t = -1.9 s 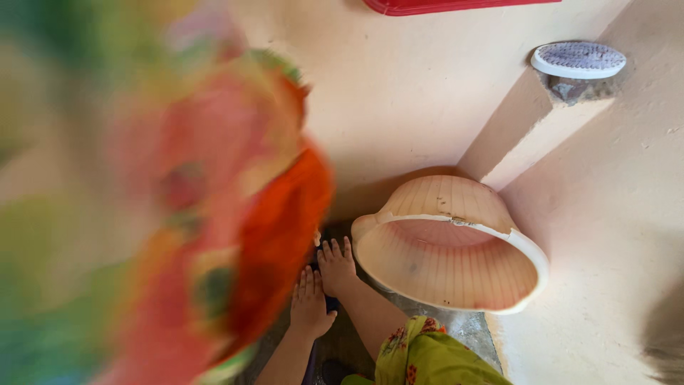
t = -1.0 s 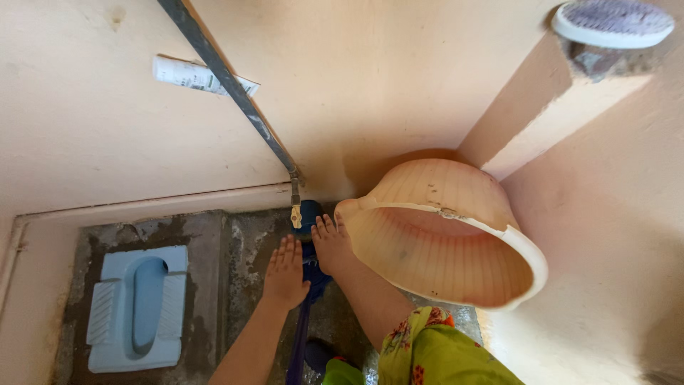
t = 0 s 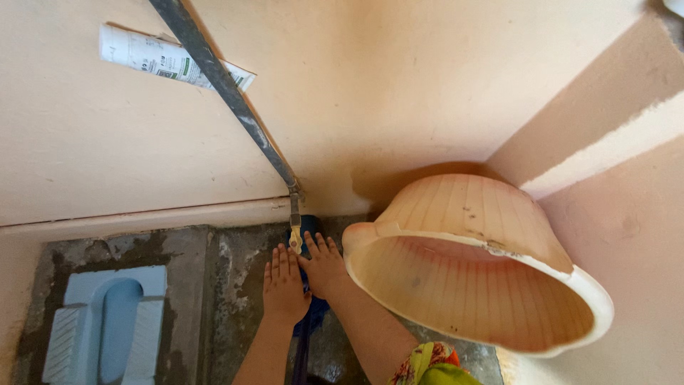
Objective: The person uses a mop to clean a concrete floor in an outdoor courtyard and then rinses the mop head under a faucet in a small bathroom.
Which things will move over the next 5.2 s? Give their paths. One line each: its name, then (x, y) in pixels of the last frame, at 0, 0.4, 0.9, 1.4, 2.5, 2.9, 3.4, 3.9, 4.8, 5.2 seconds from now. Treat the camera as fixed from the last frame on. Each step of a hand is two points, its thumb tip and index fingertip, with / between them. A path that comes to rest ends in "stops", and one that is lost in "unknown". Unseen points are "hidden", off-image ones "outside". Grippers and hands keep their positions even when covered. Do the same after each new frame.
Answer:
blue string mop: (303, 340) (303, 340) (303, 340) (303, 340) (303, 340) (303, 340) (303, 340) (303, 340) (295, 354) (286, 357)
cream plastic faucet handle: (295, 240) (295, 240) (295, 240) (295, 240) (295, 240) (299, 248) (295, 250) (267, 260) (235, 273) (235, 273)
left hand: (308, 291)/(287, 249) (305, 285)/(289, 244) (300, 284)/(289, 243) (299, 284)/(297, 243) (301, 273)/(297, 242) (306, 288)/(293, 257) (301, 304)/(300, 268) (306, 314)/(281, 283) (313, 339)/(314, 348) (306, 338)/(301, 342)
right hand: (310, 290)/(291, 247) (307, 275)/(296, 244) (307, 266)/(295, 246) (315, 276)/(297, 256) (314, 270)/(310, 254) (303, 284)/(310, 236) (306, 265)/(299, 242) (296, 275)/(281, 242) (320, 356)/(310, 342) (325, 356)/(316, 340)

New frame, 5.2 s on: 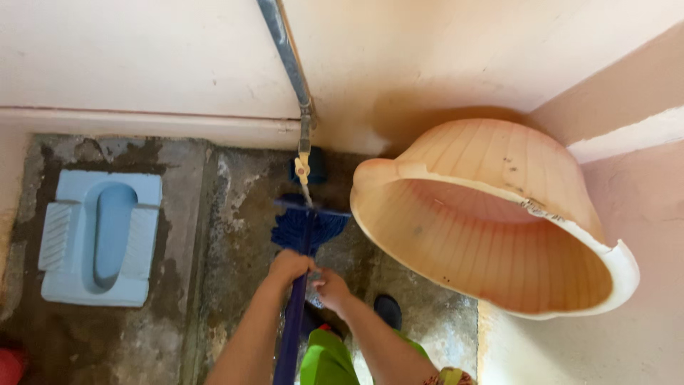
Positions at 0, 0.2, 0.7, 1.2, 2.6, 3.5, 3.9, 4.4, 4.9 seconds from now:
blue string mop: (300, 276) (295, 271) (297, 279) (296, 283) (279, 287) (240, 271) (236, 272) (232, 269) (240, 265)
left hand: (312, 266)/(306, 269) (307, 259)/(301, 262) (313, 261)/(312, 266) (313, 264)/(313, 268) (297, 268)/(293, 268) (253, 259)/(255, 267) (250, 260)/(254, 266) (250, 255)/(253, 259) (256, 255)/(260, 258)
right hand: (323, 288)/(316, 272) (329, 284)/(327, 273) (331, 297)/(329, 291) (331, 299)/(329, 290) (330, 306)/(330, 295) (310, 290)/(312, 280) (289, 234)/(292, 216) (286, 180)/(284, 172) (288, 188)/(286, 181)

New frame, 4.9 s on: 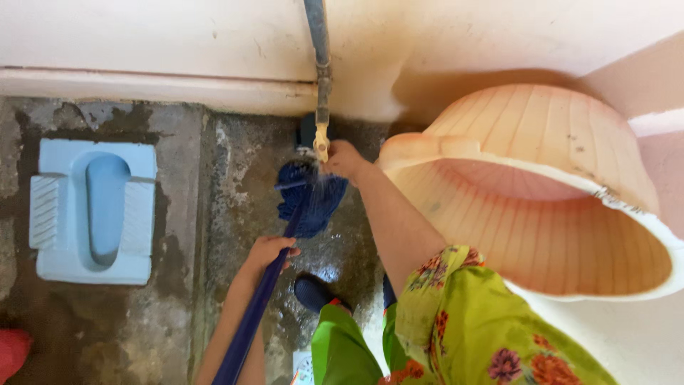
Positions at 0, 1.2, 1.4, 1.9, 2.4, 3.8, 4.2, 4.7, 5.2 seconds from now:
blue string mop: (280, 257) (294, 253) (298, 255) (286, 259) (277, 261) (284, 261) (286, 258) (289, 255) (287, 252)
cream plastic faucet handle: (322, 144) (322, 144) (322, 144) (322, 144) (322, 144) (323, 143) (329, 136) (334, 137) (342, 139)
left hand: (290, 241)/(293, 244) (305, 241)/(307, 244) (310, 240)/(311, 246) (299, 243)/(299, 246) (287, 248)/(289, 250) (295, 246)/(297, 249) (297, 244)/(299, 248) (300, 242)/(301, 247) (300, 235)/(300, 240)
right hand: (322, 169)/(319, 161) (334, 183)/(339, 166) (339, 182)/(342, 164) (325, 179)/(330, 155) (311, 183)/(317, 154) (319, 168)/(320, 138) (329, 171)/(342, 145) (324, 171)/(337, 147) (228, 378)/(215, 375)

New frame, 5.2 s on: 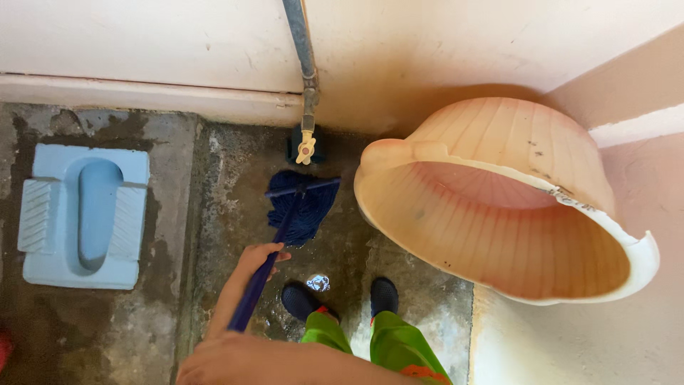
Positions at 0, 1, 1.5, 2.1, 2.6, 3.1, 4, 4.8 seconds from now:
blue string mop: (267, 263) (292, 357) (308, 338) (355, 357) (396, 315) (427, 332) (442, 330) (436, 331)
left hand: (280, 246)/(281, 251) outside (314, 377)/(320, 378) (353, 248)/(348, 255) (376, 259)/(381, 260) (427, 301)/(426, 295) (396, 332)/(411, 331) outside/(418, 356)
right hand: outside (292, 380)/(275, 372) (339, 295)/(319, 286) outside outside outside outside (425, 355)/(411, 336)

